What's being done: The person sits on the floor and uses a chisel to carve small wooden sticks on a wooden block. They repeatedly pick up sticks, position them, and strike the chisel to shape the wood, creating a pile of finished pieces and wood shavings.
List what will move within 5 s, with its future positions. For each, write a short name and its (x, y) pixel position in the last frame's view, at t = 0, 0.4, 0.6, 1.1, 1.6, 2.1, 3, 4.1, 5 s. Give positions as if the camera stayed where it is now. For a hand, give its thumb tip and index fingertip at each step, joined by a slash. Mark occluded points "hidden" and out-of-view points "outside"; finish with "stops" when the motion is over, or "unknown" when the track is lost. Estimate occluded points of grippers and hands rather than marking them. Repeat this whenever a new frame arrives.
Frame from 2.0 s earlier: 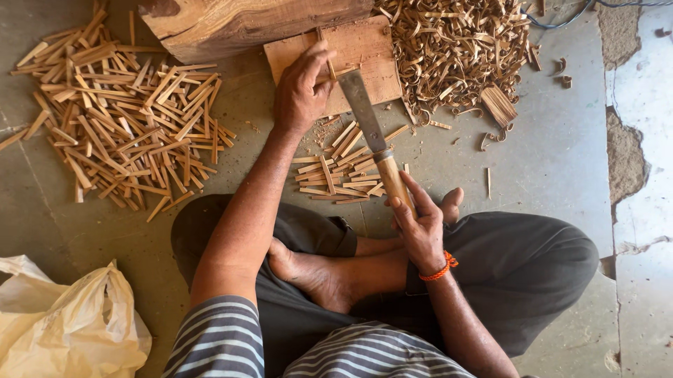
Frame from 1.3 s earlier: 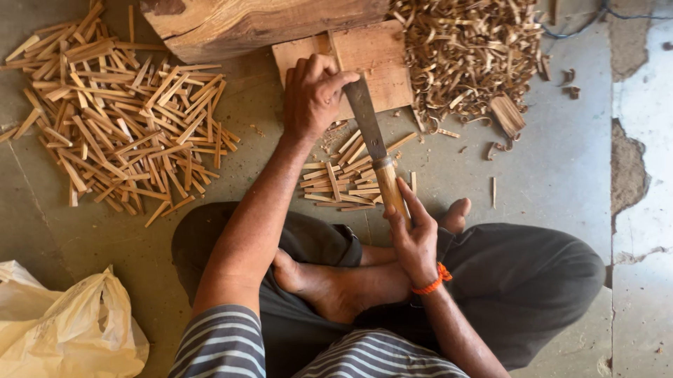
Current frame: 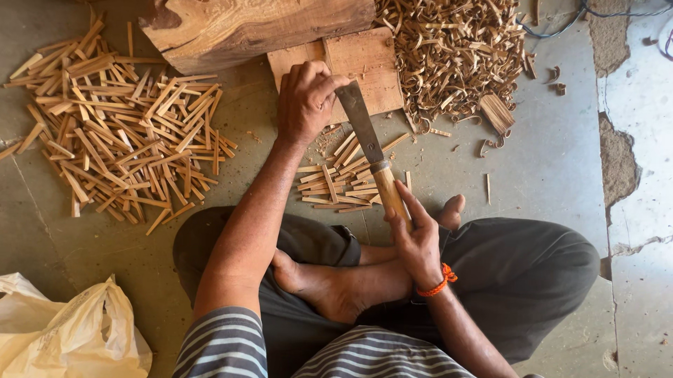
wide chisel with wooden handle: (375, 156) (354, 112) (366, 115) (392, 152) (401, 150) (416, 144) (418, 145) (415, 141) (384, 142)
thin wooden stick: (328, 62) (328, 61) (328, 61) (327, 63) (309, 66) hidden hidden hidden hidden
thin wooden stick: hidden hidden hidden hidden hidden hidden (360, 142) (334, 48) (335, 55)
left hand: (337, 89)/(344, 80) (333, 85)/(345, 79) (333, 86)/(341, 65) (343, 93)/(333, 76) (306, 76)/(301, 76) (332, 154)/(333, 150) (362, 131)/(358, 118) (344, 70)/(337, 67) (336, 78)/(334, 56)
right hand: (392, 215)/(399, 184) (367, 175)/(374, 147) (380, 173)/(384, 147) (405, 208)/(412, 179) (413, 201)/(418, 176) (432, 195)/(432, 172) (434, 191)/(431, 171) (430, 188)/(427, 171) (401, 198)/(408, 169)

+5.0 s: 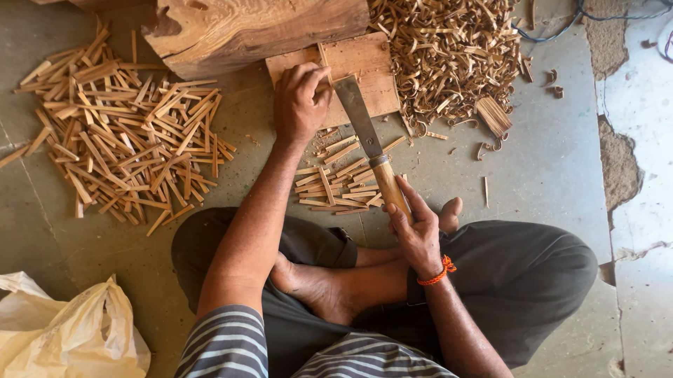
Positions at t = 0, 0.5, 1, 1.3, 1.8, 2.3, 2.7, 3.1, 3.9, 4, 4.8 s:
wide chisel with wooden handle: (374, 151) (350, 143) (348, 132) (338, 120) (364, 136) (364, 149) (344, 115) (388, 141) (342, 115) (342, 121) (395, 150)
thin wooden stick: (326, 66) (319, 59) (320, 65) (314, 54) (328, 67) (324, 64) (325, 65) (326, 67) hidden hidden (332, 78)
left hand: (328, 88)/(325, 67) (323, 84)/(330, 73) (325, 95)/(333, 78) (323, 88)/(325, 74) (334, 93)/(331, 70) (329, 89)/(325, 68) (328, 92)/(332, 78) (335, 88)/(329, 74) (325, 85)/(327, 73) (326, 84)/(327, 72) (315, 68)/(313, 65)
right hand: (390, 207)/(398, 178) (355, 196)/(370, 169) (359, 188)/(368, 160) (349, 177)/(360, 150) (373, 191)/(380, 165) (377, 204)/(386, 176) (356, 169)/(365, 142) (393, 198)/(405, 171) (356, 171)/(364, 142) (354, 170)/(363, 140) (403, 203)/(411, 179)

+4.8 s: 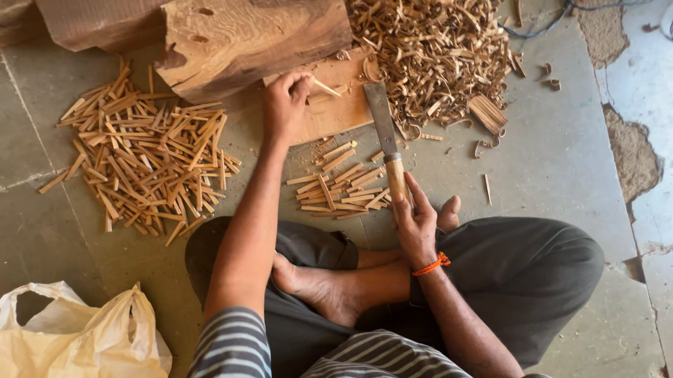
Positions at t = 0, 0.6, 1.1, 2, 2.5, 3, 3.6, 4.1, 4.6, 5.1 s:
wide chisel with wooden handle: (389, 149) (392, 151) (377, 149) (353, 144) (345, 124) (407, 161) (400, 155) (394, 152) stops
thin wooden stick: (326, 88) (342, 92) (314, 78) (316, 72) (315, 79) (314, 87) hidden hidden hidden hidden
left hand: (310, 81)/(308, 79) (345, 99)/(340, 88) (324, 96)/(326, 83) (318, 102)/(329, 91) (329, 96)/(324, 87) (294, 93)/(294, 84) (293, 87)/(284, 75) (405, 53)/(412, 35) (333, 89)/(334, 72) (337, 141)/(334, 144)
right hand: (399, 198)/(407, 175) (401, 200)/(407, 176) (391, 198)/(399, 174) (368, 187)/(374, 161) (360, 168)/(364, 146) (414, 207)/(421, 183) (404, 201)/(411, 176) (398, 195)/(406, 172) (393, 195)/(402, 171) (401, 193)/(404, 170)

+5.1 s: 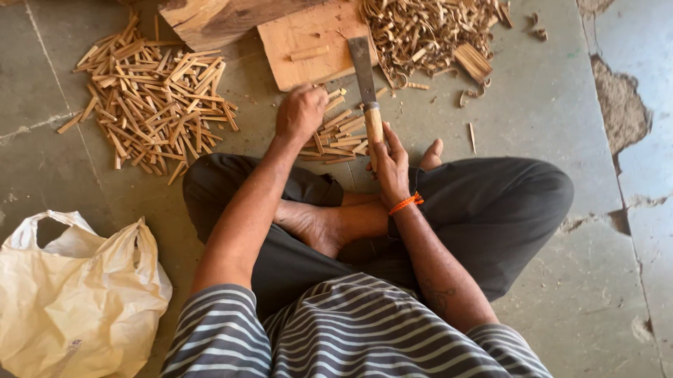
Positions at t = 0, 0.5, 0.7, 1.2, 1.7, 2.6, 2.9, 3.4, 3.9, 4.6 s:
wide chisel with wooden handle: (369, 100) (369, 99) (371, 100) (368, 103) (369, 104) (368, 106) (369, 106) (371, 106) (363, 106) (330, 111)
thin wooden stick: hidden (313, 74) (305, 43) (296, 50) (299, 44) (300, 41) (304, 46) (308, 43) (302, 44) (305, 48)
left hand: (323, 103)/(320, 106) (311, 93)/(309, 83) (301, 57)/(298, 50) (310, 62)/(306, 59) (309, 62)/(304, 55) (311, 54)/(303, 43) (287, 39)/(288, 30) (316, 70)/(312, 49) (314, 64)/(306, 50) (313, 64)/(317, 63)
right hand: (377, 142)/(383, 122) (374, 138)/(381, 123) (374, 139)/(382, 124) (369, 146)/(381, 125) (370, 147)/(383, 127) (371, 148)/(382, 129) (372, 148)/(383, 130) (374, 149)/(385, 129) (370, 151)/(381, 129) (337, 153)/(348, 131)

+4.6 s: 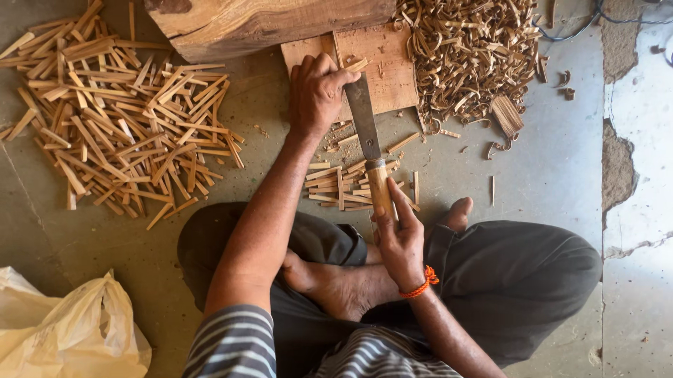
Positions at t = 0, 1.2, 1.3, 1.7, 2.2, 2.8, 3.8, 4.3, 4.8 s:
wide chisel with wooden handle: (372, 153) (391, 148) (389, 145) (371, 136) (446, 111) (371, 108) (379, 144) (369, 119) (376, 119)
thin wooden stick: (339, 55) (343, 57) (343, 57) (342, 54) (336, 53) hidden (339, 57) (305, 63) (265, 71)
left hand: (343, 76)/(351, 77) (356, 85)/(349, 65) (351, 81)/(347, 64) (343, 76)/(350, 73) (348, 72)/(342, 65) (351, 76)/(358, 61) (343, 77)/(344, 71) (349, 92)/(355, 78) (329, 87)/(333, 82)
right hand: (377, 209)/(389, 180) (400, 204)/(408, 175) (400, 203)/(407, 173) (382, 187)/(391, 159) (434, 172)/(440, 142) (382, 151)/(389, 125) (391, 197)/(401, 168) (377, 162)/(382, 135) (376, 181)/(382, 153)

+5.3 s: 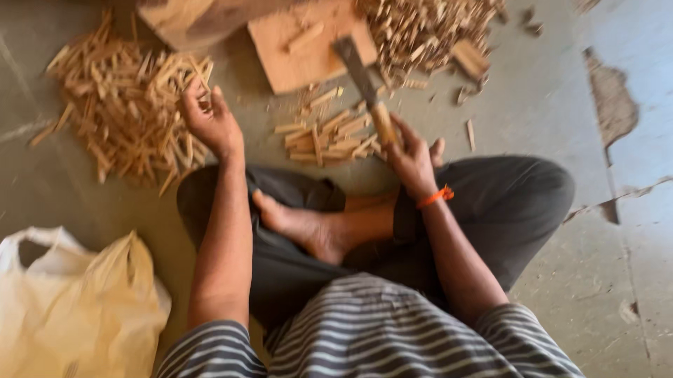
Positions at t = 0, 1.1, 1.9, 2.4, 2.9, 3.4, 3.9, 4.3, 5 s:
wide chisel with wooden handle: (371, 98) (394, 99) (378, 88) (352, 96) (344, 88) (338, 78) (380, 85) (359, 97) (342, 76)
thin wooden stick: hidden hidden (298, 32) (307, 37) (311, 40) (311, 29) (317, 37) stops
left hand: (217, 90)/(206, 80) (339, 95)/(342, 83) (314, 46)/(310, 38) (311, 52)/(308, 29) (317, 58)/(320, 52) (317, 57)/(320, 47) (327, 57)/(322, 45) (322, 54)/(320, 39) (323, 60)/(325, 50)
right hand: (390, 145)/(391, 120) (407, 145)/(414, 118) (392, 135)/(400, 112) (373, 141)/(379, 118) (360, 127)/(366, 106) (357, 121)/(361, 100) (394, 134)/(403, 112) (379, 142)/(385, 118) (360, 125)/(366, 102)

